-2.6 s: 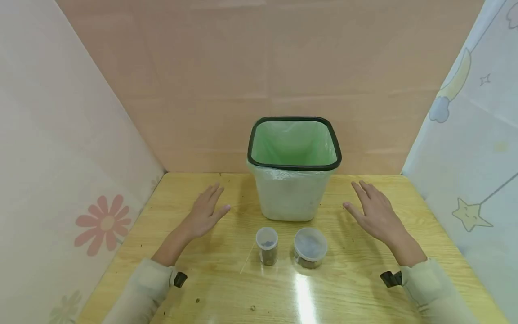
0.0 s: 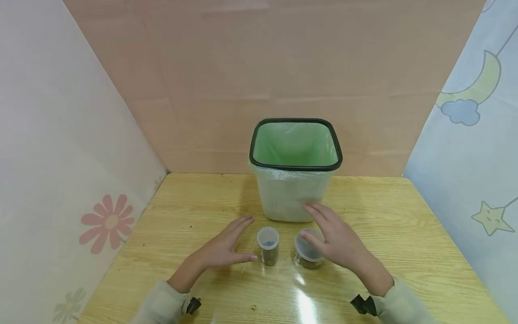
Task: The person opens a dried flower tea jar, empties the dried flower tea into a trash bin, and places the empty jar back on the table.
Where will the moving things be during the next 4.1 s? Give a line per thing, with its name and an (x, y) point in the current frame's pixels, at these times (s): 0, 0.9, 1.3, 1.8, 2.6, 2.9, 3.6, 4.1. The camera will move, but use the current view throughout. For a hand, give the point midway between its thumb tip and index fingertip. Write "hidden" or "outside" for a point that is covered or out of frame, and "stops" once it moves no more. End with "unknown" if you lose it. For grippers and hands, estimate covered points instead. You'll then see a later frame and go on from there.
left hand: (258, 239) (265, 244) (269, 245) (277, 246) (281, 254) (282, 253) (282, 252) (277, 251)
right hand: (307, 221) (280, 231) (270, 236) (263, 240) (258, 244) (259, 243) (260, 243) (269, 236)

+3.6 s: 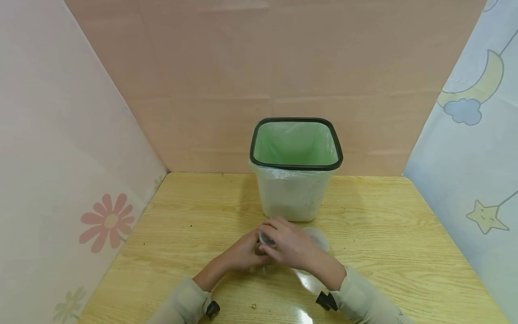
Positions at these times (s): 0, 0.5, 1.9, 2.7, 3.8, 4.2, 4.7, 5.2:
narrow clear jar of dried flower tea: (262, 248) (264, 243) (265, 246) (267, 244) (268, 244) (268, 239) (267, 239) (267, 244)
small translucent jar lid: (268, 237) (275, 234) (275, 241) (277, 236) (278, 239) (279, 230) (279, 232) (278, 237)
right hand: (261, 242) (269, 235) (270, 247) (272, 240) (274, 244) (274, 233) (274, 235) (274, 241)

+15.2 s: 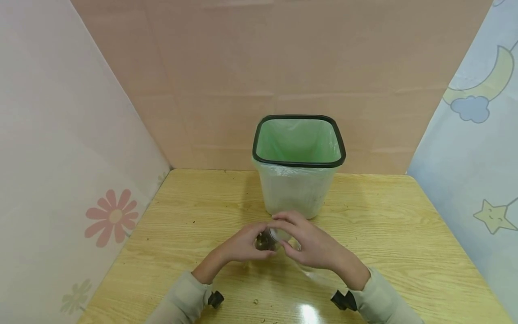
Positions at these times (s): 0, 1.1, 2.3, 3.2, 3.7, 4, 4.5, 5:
narrow clear jar of dried flower tea: (269, 238) (268, 241) (269, 239) (267, 236) (265, 233) (263, 230) (255, 218) (252, 210)
small translucent jar lid: (282, 233) (281, 238) (288, 233) (301, 231) (305, 230) (312, 229) (321, 228) (332, 225)
left hand: (282, 246) (279, 247) (279, 250) (276, 246) (274, 244) (271, 240) (263, 230) (261, 220)
right hand: (279, 238) (279, 242) (284, 235) (296, 233) (302, 231) (308, 230) (320, 229) (333, 228)

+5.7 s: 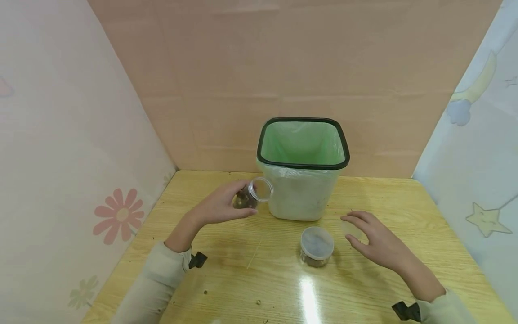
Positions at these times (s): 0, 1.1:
narrow clear jar of dried flower tea: (252, 194) (247, 171)
left hand: (260, 205) (256, 180)
right hand: (350, 231) (353, 241)

